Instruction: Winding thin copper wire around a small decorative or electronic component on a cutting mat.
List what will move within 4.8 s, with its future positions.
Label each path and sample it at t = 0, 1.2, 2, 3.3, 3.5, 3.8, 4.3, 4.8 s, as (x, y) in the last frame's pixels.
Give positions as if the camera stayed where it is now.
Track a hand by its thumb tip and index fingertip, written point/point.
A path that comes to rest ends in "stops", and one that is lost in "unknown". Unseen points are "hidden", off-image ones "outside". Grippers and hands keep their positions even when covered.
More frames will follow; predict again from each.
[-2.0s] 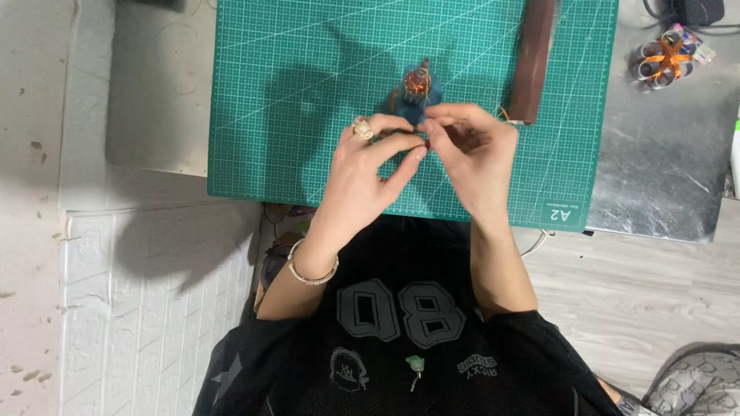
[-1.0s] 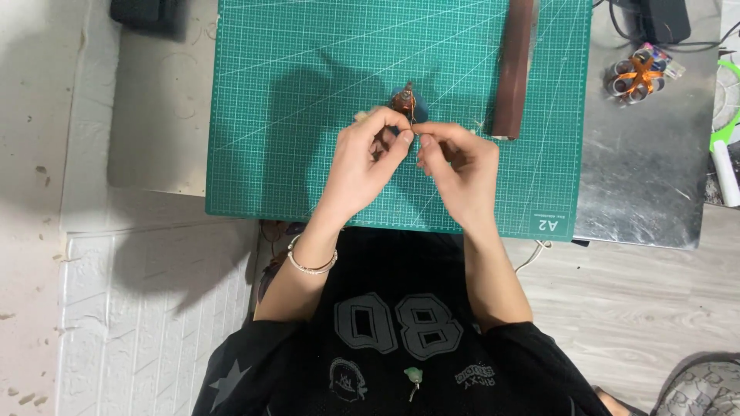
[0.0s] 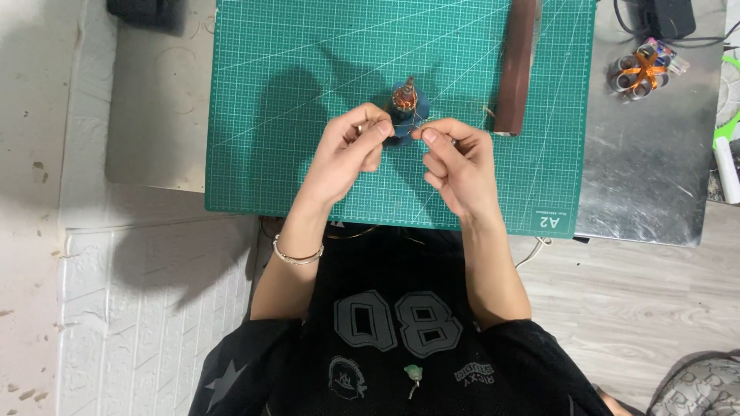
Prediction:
left hand: (389, 127)/(397, 134) (245, 116)/(243, 119) (191, 108)/(193, 120) (203, 132)/(194, 121) (236, 107)/(249, 99) (415, 124)/(415, 108) (411, 118)/(415, 116) (412, 122)/(413, 117)
right hand: (425, 133)/(412, 136) (452, 135)/(447, 133) (518, 149)/(512, 152) (654, 170)/(648, 167) (562, 135)/(552, 133) (431, 114)/(431, 101) (416, 126)/(416, 119) (422, 128)/(420, 121)

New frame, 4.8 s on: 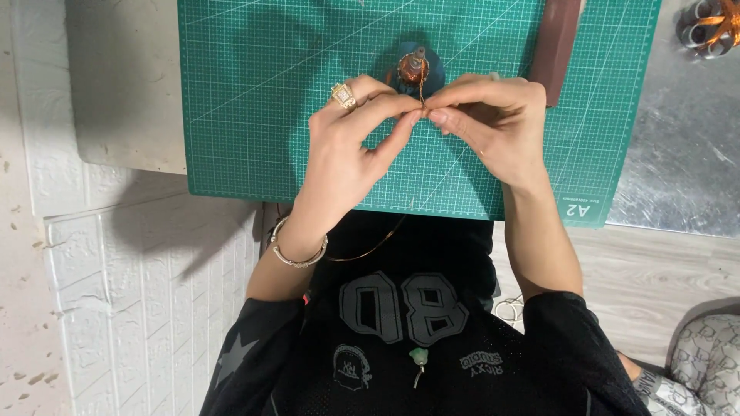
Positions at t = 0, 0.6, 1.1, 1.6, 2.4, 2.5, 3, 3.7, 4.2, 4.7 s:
left hand: (419, 110)/(420, 104) (412, 112)/(411, 118) (395, 113)/(389, 116) (406, 96)/(410, 99) (406, 112)/(414, 104) (409, 114)/(413, 103) (420, 118)/(413, 107) (418, 116)/(419, 115) (382, 116)/(392, 125) (417, 163)/(413, 160)
right hand: (432, 115)/(430, 105) (423, 108)/(427, 110) (434, 100)/(436, 106) (428, 100)/(422, 96) (424, 107)/(422, 106) (424, 109)/(422, 108) (430, 112)/(424, 112) (437, 105)/(428, 106) (437, 103)/(423, 103) (459, 138)/(457, 121)

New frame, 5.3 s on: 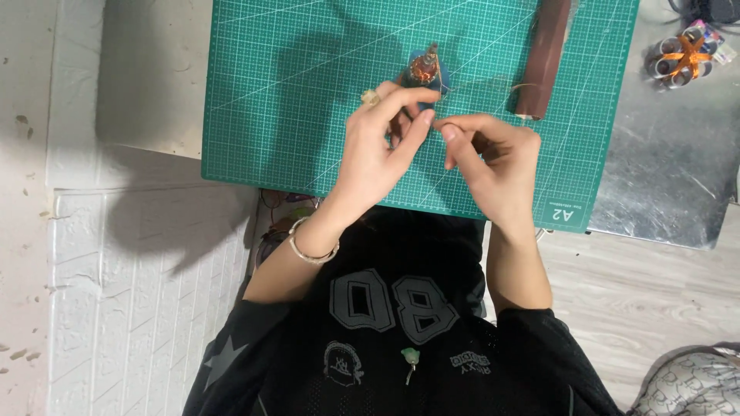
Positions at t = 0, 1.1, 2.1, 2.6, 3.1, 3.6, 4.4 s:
thin copper wire: (438, 119) (428, 105) (429, 99) (429, 99) (435, 99) stops
left hand: (428, 113)/(438, 100) (397, 117)/(391, 130) (259, 92)/(260, 101) (206, 91)/(208, 101) (175, 92)/(178, 100) (142, 102)/(147, 111) (145, 113)/(150, 120)
right hand: (446, 124)/(435, 128) (450, 120)/(443, 124) (491, 123)/(484, 123) (512, 127)/(503, 128) (555, 137)/(541, 142) (594, 170)/(580, 174) (615, 212)/(605, 210)

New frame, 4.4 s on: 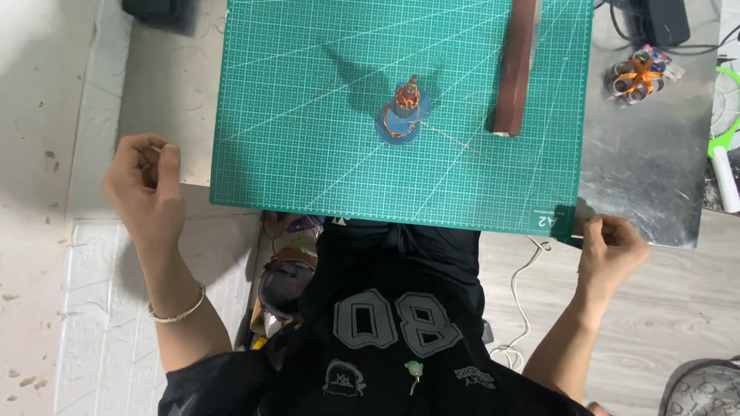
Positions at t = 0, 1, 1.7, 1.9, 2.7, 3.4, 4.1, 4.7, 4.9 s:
left hand: (168, 147)/(172, 153) (381, 127)/(382, 108) (409, 123)/(410, 117) (412, 122)/(413, 117) (411, 123)/(411, 119) (406, 123)/(412, 119) (402, 134)/(405, 116) (409, 146)/(415, 148) (410, 147)/(417, 150)
right hand: (596, 219)/(587, 218) (448, 120)/(444, 112) (426, 121)/(424, 120) (426, 124)/(425, 123) (425, 128)/(419, 126) (429, 130)/(429, 116) (430, 130)/(428, 116) (430, 135)/(431, 118) (430, 138)/(430, 123)

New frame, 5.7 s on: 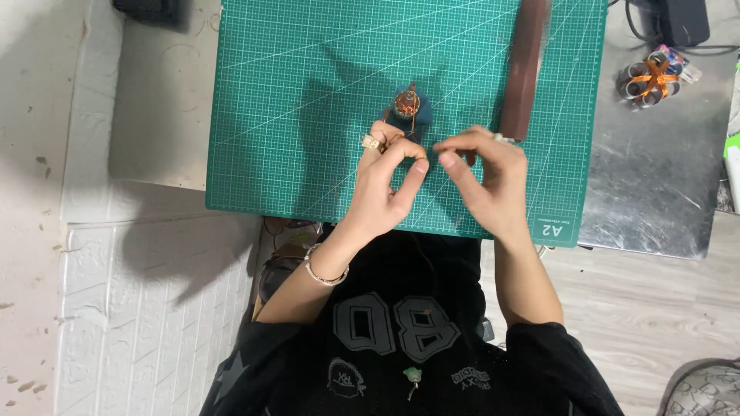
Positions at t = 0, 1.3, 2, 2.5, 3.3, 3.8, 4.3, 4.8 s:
left hand: (424, 160)/(426, 168) (392, 167)/(402, 171) (421, 172)/(427, 179) (396, 152)/(395, 141) (409, 176)/(414, 186) (420, 182)/(422, 183) (393, 156)/(392, 161) (351, 130)/(361, 146)
right hand: (440, 152)/(433, 150) (451, 162)/(446, 154) (431, 153)/(419, 163) (421, 138)/(410, 147) (416, 179)/(409, 176) (416, 151)/(409, 161) (450, 149)/(444, 162) (478, 161)/(472, 170)

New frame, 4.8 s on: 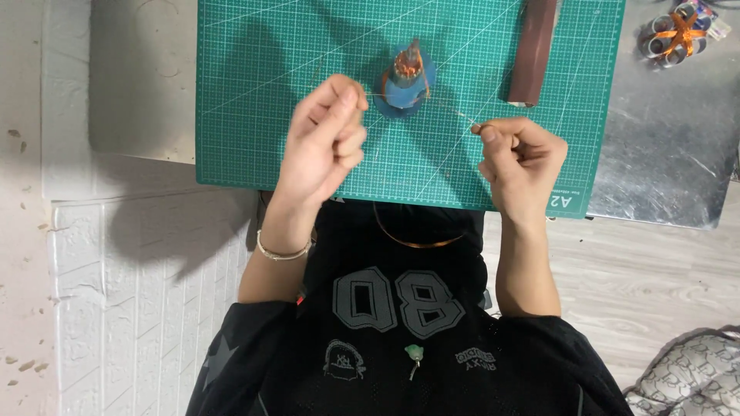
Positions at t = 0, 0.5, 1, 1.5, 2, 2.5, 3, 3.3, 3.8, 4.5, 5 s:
thin copper wire: (427, 98) (425, 116) (417, 117) (416, 108) (416, 117) (414, 117) (422, 100) (423, 115) (412, 113) (409, 107) (409, 114)
left hand: (348, 93)/(360, 113) (416, 153)/(419, 176) (442, 160)/(434, 170) (398, 120)/(403, 125) (416, 135)/(426, 139) (425, 160)/(422, 135) (378, 120)/(394, 127) (397, 141)/(411, 157) (424, 145)/(434, 158) (402, 115)/(405, 110) (401, 117)/(415, 140)
right hand: (488, 129)/(481, 139) (437, 158)/(423, 148) (425, 122)/(416, 124) (455, 112)/(445, 120) (436, 127)/(422, 125) (418, 118)/(412, 123) (464, 117)/(457, 130) (447, 130)/(442, 141) (441, 125)/(431, 129) (435, 117)/(426, 126) (405, 148)/(407, 157)

